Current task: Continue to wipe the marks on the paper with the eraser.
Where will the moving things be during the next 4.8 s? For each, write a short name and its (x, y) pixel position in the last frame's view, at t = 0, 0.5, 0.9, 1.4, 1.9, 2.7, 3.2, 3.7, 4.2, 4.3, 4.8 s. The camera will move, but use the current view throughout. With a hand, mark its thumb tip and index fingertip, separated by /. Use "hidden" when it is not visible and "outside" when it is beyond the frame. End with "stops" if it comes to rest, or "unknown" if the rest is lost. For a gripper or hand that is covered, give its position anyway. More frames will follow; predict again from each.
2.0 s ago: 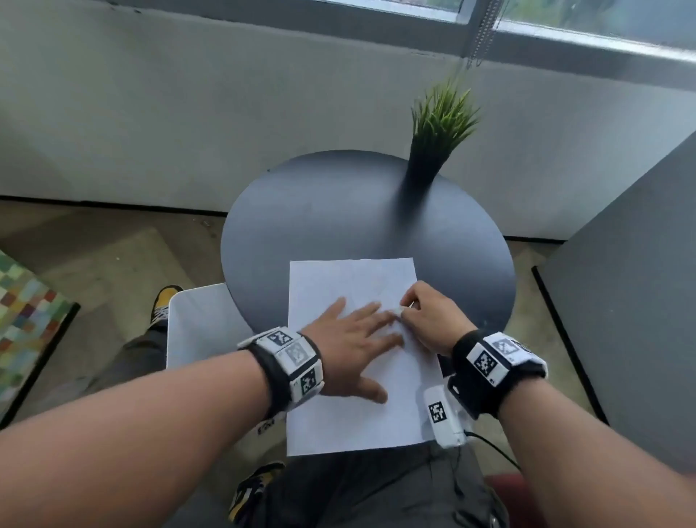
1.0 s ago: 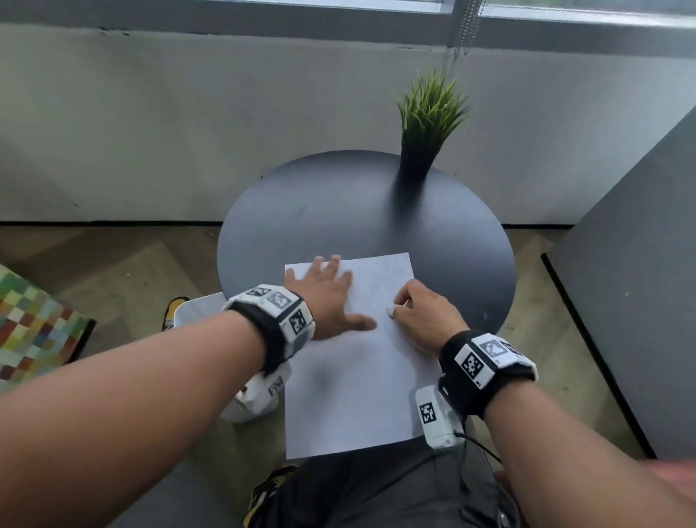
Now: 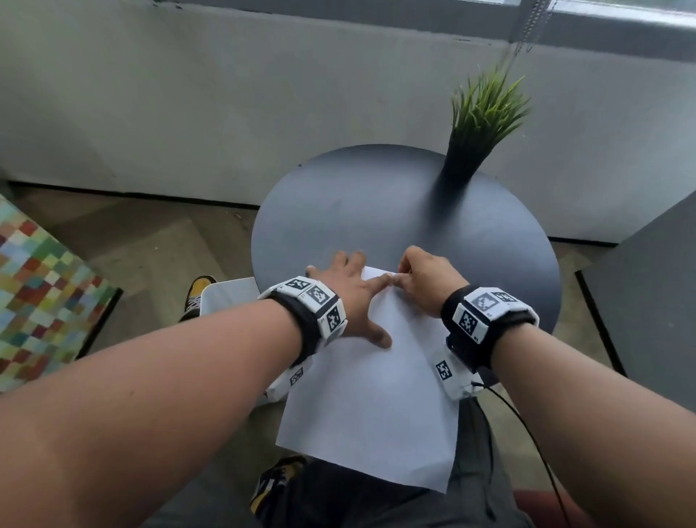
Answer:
white sheet of paper: (378, 368) (380, 369) (388, 367) (389, 367) (391, 366) (389, 368) (395, 367) (403, 374) stops
small white eraser: hidden hidden hidden hidden hidden hidden (434, 291) (427, 286) (407, 299) (408, 296) hidden
left hand: (391, 344)/(392, 279) (393, 349)/(400, 278) (402, 348)/(396, 279) (405, 349)/(404, 283) (402, 342)/(399, 272) (398, 354)/(398, 283) (410, 348)/(410, 289) (397, 335)/(426, 268) (398, 339)/(427, 268) (399, 340)/(426, 269) (403, 345)/(433, 265)
right hand: (394, 274)/(404, 275) (408, 303)/(415, 302) (425, 284)/(428, 283) (409, 301)/(412, 302) (427, 285)/(433, 285) (410, 306)/(408, 303) (435, 286)/(440, 284) (427, 284)/(435, 281) (410, 294)/(421, 292) (409, 293)/(418, 288) (413, 309)/(417, 308)

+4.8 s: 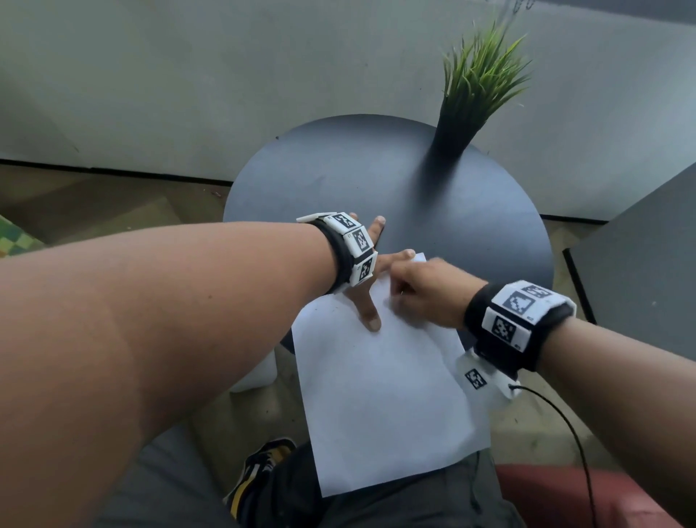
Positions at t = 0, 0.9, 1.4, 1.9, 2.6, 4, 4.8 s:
white sheet of paper: (386, 370) (385, 370) (385, 370) (385, 371) (382, 369) (396, 368) (412, 365)
left hand: (387, 336)/(420, 249) (387, 338)/(419, 247) (385, 338)/(417, 248) (381, 335)/(418, 248) (399, 337)/(423, 249) (407, 338)/(420, 244) (371, 310)/(398, 248)
right hand: (397, 297)/(402, 295) (395, 312)/(400, 309) (407, 286)/(413, 279) (414, 292)/(426, 290) (422, 297)/(428, 296) (416, 269)/(425, 268) (393, 260)/(400, 264)

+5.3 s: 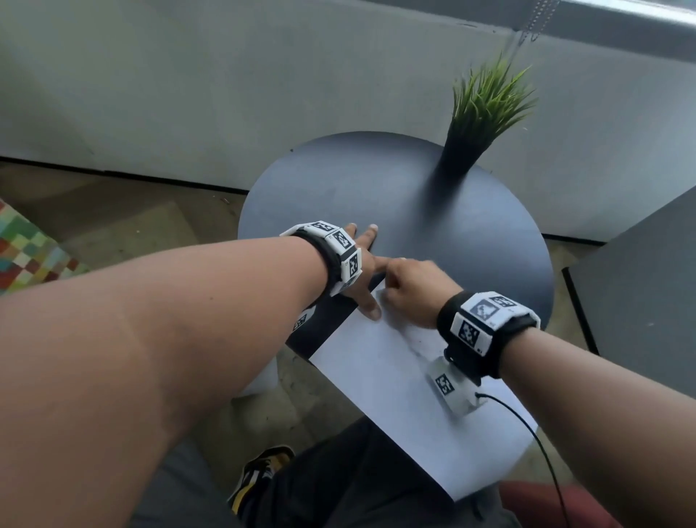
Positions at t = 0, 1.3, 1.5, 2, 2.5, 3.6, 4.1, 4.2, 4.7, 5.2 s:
white sheet of paper: (415, 373) (420, 376) (424, 375) (424, 378) (385, 373) (345, 354) (357, 332) stops
small white eraser: hidden hidden (409, 277) (389, 321) (410, 286) hidden (406, 295) (387, 309) (380, 329) (393, 317)
left hand: (379, 320)/(404, 261) (375, 325)/(405, 257) (375, 324)/(406, 257) (373, 325)/(406, 257) (377, 292)/(381, 257) (380, 365)/(388, 273) (373, 360)/(375, 270) (376, 364)/(377, 271) (380, 365)/(380, 272) (382, 367)/(380, 271)
right hand: (388, 291)/(381, 288) (395, 299)/(399, 298) (413, 277)/(421, 277) (399, 317)/(405, 316) (410, 285)/(424, 287) (396, 300)/(399, 296) (406, 289)/(415, 287) (391, 303)/(395, 298) (391, 329)/(395, 326) (395, 316)/(405, 312)

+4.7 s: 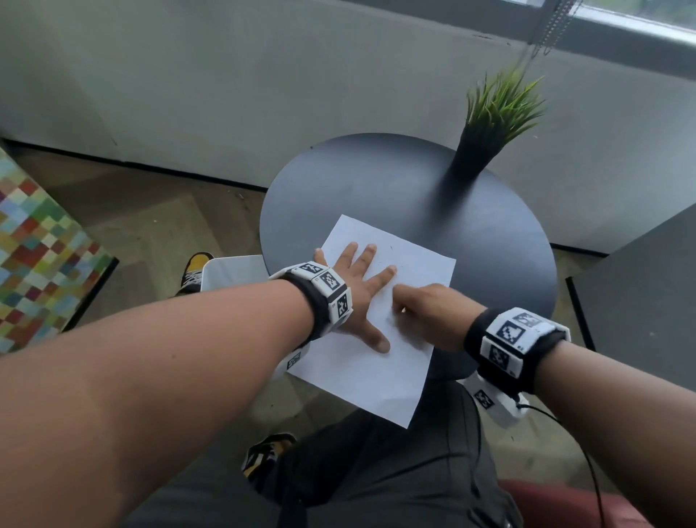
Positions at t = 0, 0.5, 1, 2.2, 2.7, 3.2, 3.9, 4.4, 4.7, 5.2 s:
white sheet of paper: (373, 318) (373, 318) (371, 318) (377, 324) (379, 324) (386, 318) (395, 299) (392, 300) (393, 315) (389, 326)
small white eraser: (390, 315) (403, 305) (406, 300) (392, 270) (371, 288) hidden hidden (405, 281) (406, 295) (408, 242)
left hand: (389, 349)/(392, 264) (391, 350)/(392, 263) (365, 341)/(373, 259) (350, 330)/(347, 252) (356, 338)/(354, 254) (359, 336)/(353, 251) (364, 346)/(375, 264) (364, 346)/(373, 265) (360, 321)/(350, 252) (356, 334)/(342, 253)
right hand: (401, 316)/(405, 313) (405, 303)/(414, 300) (406, 297)/(415, 297) (395, 270)/(401, 266) (375, 287)/(380, 285) (369, 320)/(371, 315) (378, 338)/(382, 334) (405, 280)/(412, 279) (406, 292)/(416, 290) (401, 245)/(403, 243)

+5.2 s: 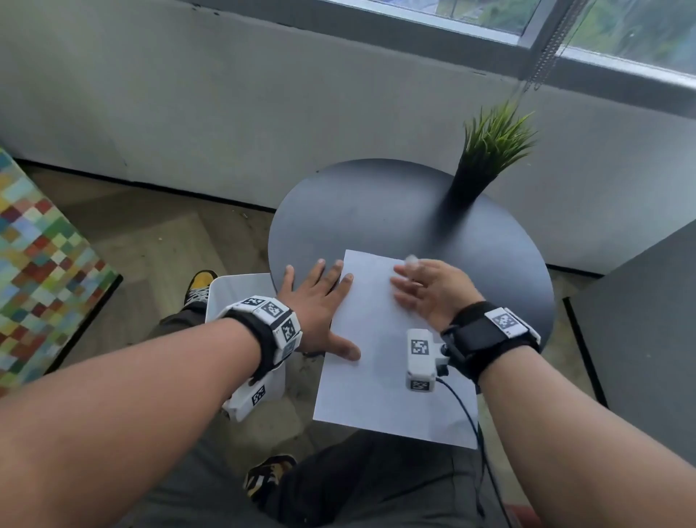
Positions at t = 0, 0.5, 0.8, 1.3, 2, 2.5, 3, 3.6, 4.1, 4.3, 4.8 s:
white sheet of paper: (394, 344) (394, 362) (398, 367) stops
small white eraser: (411, 262) (425, 274) (390, 284) hidden hidden hidden hidden hidden hidden hidden hidden
left hand: (361, 351)/(347, 272) (360, 333)/(349, 284) (369, 348)/(359, 274) (370, 352)/(361, 275) (369, 356)/(371, 281) (370, 356)/(372, 278) (371, 356)/(371, 278) stops
right hand: (405, 266)/(406, 264) (422, 272)/(430, 274) (389, 282)/(393, 279) (374, 297)/(375, 300) (370, 320)/(370, 315) (410, 282)/(414, 282) (380, 305)/(383, 305) (394, 288)/(397, 288) (389, 299)/(392, 298) (373, 303)/(376, 300) (403, 311)/(407, 311)

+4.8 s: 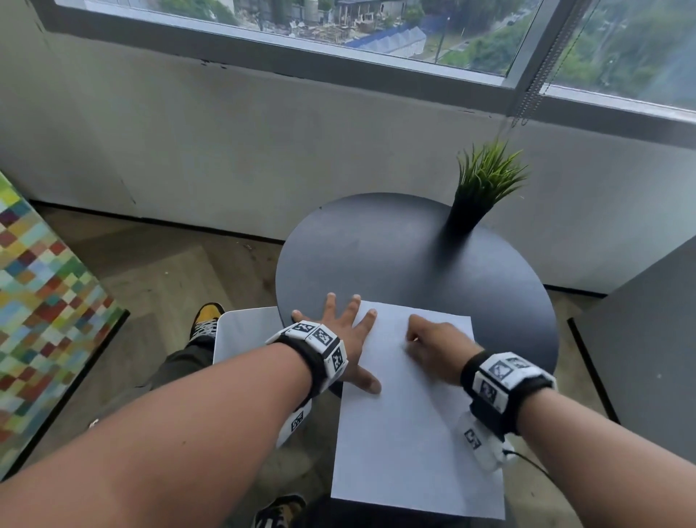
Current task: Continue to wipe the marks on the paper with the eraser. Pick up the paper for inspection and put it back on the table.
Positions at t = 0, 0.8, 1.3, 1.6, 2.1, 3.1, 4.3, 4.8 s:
white sheet of paper: (414, 403) (414, 403) (414, 403) (414, 403) (414, 403) (400, 308) (402, 267) (414, 226)
small white eraser: hidden (418, 377) (481, 346) (488, 344) (501, 341) stops
left hand: (381, 392)/(371, 310) (380, 392)/(371, 311) (377, 391)/(369, 308) (375, 387)/(359, 306) (371, 392)/(360, 311) (356, 220)/(380, 179) (325, 253)/(323, 252) (372, 281)/(381, 249)
right hand: (409, 344)/(414, 344) (425, 373)/(431, 373) (481, 345)/(488, 346) (450, 326)/(450, 327) (400, 303)/(387, 318) (469, 275)/(475, 277) (480, 268)/(478, 284) (446, 255)/(443, 258)

